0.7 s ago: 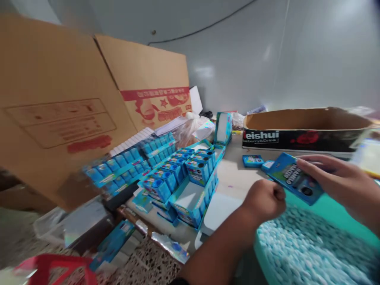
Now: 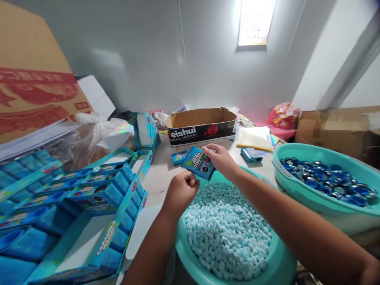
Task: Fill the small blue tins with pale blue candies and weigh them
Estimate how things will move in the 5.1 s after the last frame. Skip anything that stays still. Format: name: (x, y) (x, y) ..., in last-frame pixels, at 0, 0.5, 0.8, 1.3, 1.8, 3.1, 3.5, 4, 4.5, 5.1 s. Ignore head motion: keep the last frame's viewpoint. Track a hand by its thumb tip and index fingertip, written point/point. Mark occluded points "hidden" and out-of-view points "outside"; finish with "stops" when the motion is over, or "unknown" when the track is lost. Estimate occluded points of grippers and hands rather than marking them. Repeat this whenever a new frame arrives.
small blue candy tin: (198, 163) (180, 183) (141, 205) (152, 213) (154, 212) (183, 164) (150, 208) (151, 220) stops
left hand: (196, 183)/(190, 186) (185, 186)/(178, 177) (137, 205)/(120, 194) (146, 218)/(126, 203) outside (181, 176)/(197, 167) (149, 207)/(137, 195) (139, 233)/(119, 219) outside (112, 270)/(113, 260)
right hand: (201, 148)/(200, 153) (206, 148)/(203, 160) (195, 194)/(197, 194) (208, 224)/(196, 214) (208, 207)/(202, 206) (194, 153)/(183, 174) (196, 192)/(207, 195) (209, 216)/(206, 213) (209, 211)/(207, 207) (214, 212)/(205, 208)

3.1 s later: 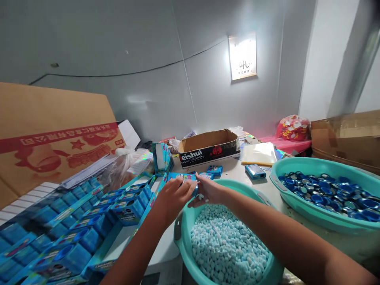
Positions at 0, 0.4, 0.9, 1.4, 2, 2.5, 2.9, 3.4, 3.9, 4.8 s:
small blue candy tin: (185, 182) (163, 218) (163, 226) (163, 226) (163, 226) (169, 212) (183, 205) (163, 217) (182, 206) (176, 184)
left hand: (185, 192)/(197, 185) (163, 219)/(154, 209) (156, 241)/(142, 229) (132, 284)/(130, 284) (137, 264)/(137, 258) (175, 222)/(168, 210) (180, 215)/(188, 202) (171, 217)/(154, 213) (178, 217)/(186, 204) (179, 187)/(178, 169)
right hand: (196, 174)/(188, 191) (200, 208)/(210, 211) (214, 232)/(211, 229) (214, 228)/(213, 224) (218, 229)/(211, 225) (216, 227)/(212, 220) stops

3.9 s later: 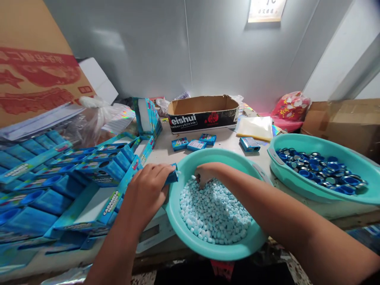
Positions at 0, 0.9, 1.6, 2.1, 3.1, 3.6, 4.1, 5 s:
small blue candy tin: (170, 173) (163, 147) (162, 173) (146, 188) (149, 193) stops
left hand: (165, 184)/(176, 171) (167, 151)/(166, 125) (168, 185)/(182, 170) (152, 191)/(138, 178) (129, 198)/(141, 189) (138, 200)/(140, 193) (146, 200)/(144, 192) (127, 211)/(121, 187)

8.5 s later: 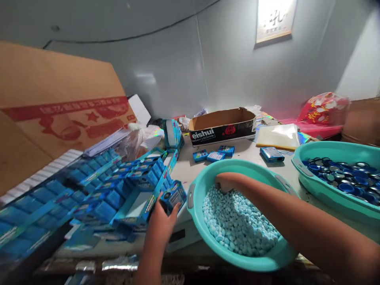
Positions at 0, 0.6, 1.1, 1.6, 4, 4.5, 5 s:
small blue candy tin: (173, 197) (173, 199) (173, 199) (173, 199) (173, 199) (171, 198) (169, 206)
left hand: (176, 202)/(163, 193) (139, 222)/(137, 206) (140, 222)/(139, 209) (170, 212)/(157, 199) (153, 207)/(149, 209) (174, 207)/(175, 193) (160, 212)/(168, 206)

